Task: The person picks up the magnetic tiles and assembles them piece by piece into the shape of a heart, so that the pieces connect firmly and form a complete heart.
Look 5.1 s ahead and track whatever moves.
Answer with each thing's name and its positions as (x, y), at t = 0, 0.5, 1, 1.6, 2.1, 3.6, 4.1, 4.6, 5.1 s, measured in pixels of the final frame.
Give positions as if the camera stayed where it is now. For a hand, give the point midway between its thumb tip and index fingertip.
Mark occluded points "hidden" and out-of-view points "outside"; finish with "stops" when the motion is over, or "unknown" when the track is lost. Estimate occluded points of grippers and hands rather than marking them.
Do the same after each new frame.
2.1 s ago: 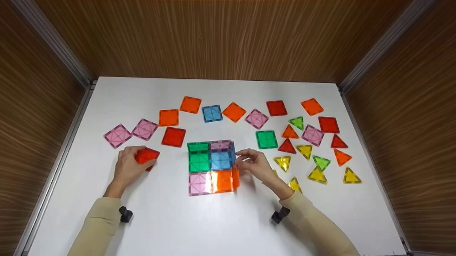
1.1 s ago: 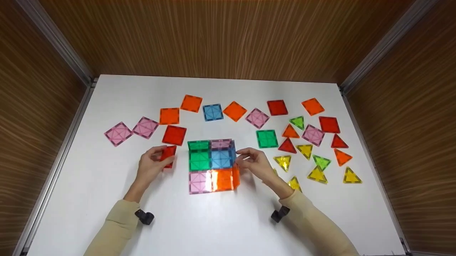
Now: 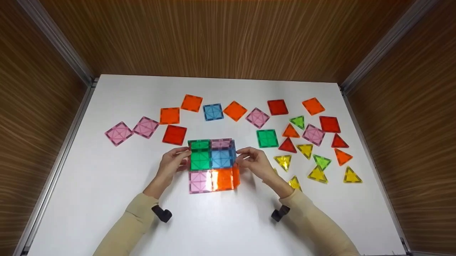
red square tile: (175, 135) (175, 135) (175, 135) (175, 135) (175, 135) (177, 134) (172, 138) (169, 144) (173, 155)
left hand: (193, 149) (192, 149) (193, 148) (197, 143) (180, 130) (183, 129) (180, 132) (176, 136) (178, 147)

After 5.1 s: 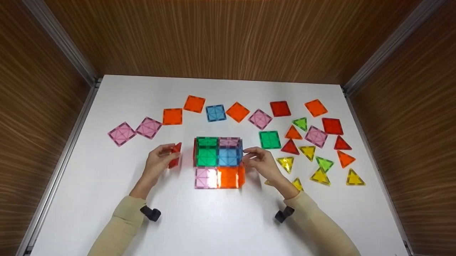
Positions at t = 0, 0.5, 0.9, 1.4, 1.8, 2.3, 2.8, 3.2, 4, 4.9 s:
red square tile: (195, 152) (195, 152) (195, 152) (195, 152) (195, 152) (195, 152) (195, 152) (197, 148) (212, 139) (219, 136)
red square tile: (175, 156) (187, 170) (189, 172) (194, 177) (194, 177) (194, 177) (194, 177) (191, 171) (194, 149) (199, 143)
left hand: (181, 147) (191, 161) (194, 164) (198, 163) (198, 167) (199, 171) (199, 170) (197, 165) (197, 145) (196, 150)
right hand: (247, 154) (247, 154) (247, 154) (247, 154) (247, 152) (244, 137) (243, 139) (246, 143) (249, 161) (241, 147)

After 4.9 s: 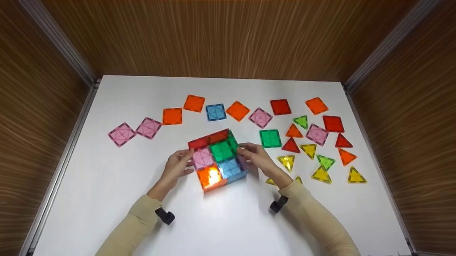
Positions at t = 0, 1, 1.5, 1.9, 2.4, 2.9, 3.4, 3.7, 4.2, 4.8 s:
red square tile: (219, 136) (229, 137) stops
red square tile: (199, 143) (208, 138) stops
pink square tile: (122, 134) (122, 134) (122, 134) (122, 134) (123, 133) (122, 134) (123, 135) (130, 139) (152, 143) (180, 145)
left hand: (196, 149) (182, 139) (142, 130) (127, 127) (131, 129) (131, 131) (131, 132) (139, 134) (160, 138) (186, 139)

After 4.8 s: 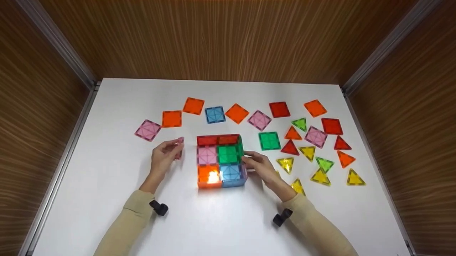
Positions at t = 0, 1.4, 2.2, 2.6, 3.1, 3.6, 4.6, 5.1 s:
pink square tile: (180, 148) (196, 152) stops
pink square tile: (148, 130) (148, 130) (148, 130) (149, 130) (149, 129) (149, 130) (155, 147) (174, 157)
left hand: (185, 142) (201, 145) (171, 129) (159, 122) (154, 124) (156, 127) (161, 142) (180, 151)

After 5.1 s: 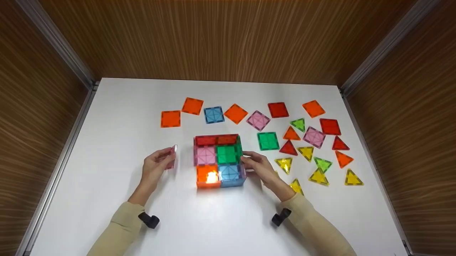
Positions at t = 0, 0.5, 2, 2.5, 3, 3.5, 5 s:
pink square tile: (172, 157) (188, 172) (190, 172) (186, 171) stops
left hand: (178, 151) (193, 161) (196, 154) (190, 143) (178, 122) (181, 118) (175, 124)

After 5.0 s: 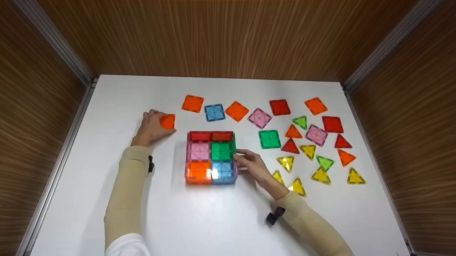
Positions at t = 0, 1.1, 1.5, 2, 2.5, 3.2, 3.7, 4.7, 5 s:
orange square tile: (166, 122) (181, 128) (198, 139) stops
orange square tile: (193, 103) (193, 103) (193, 103) (193, 103) (193, 103) (193, 103) (192, 103) (175, 116) (175, 116)
left hand: (175, 122) (192, 127) (210, 139) (212, 141) (210, 139) (188, 115) (194, 113) (178, 126) (180, 123)

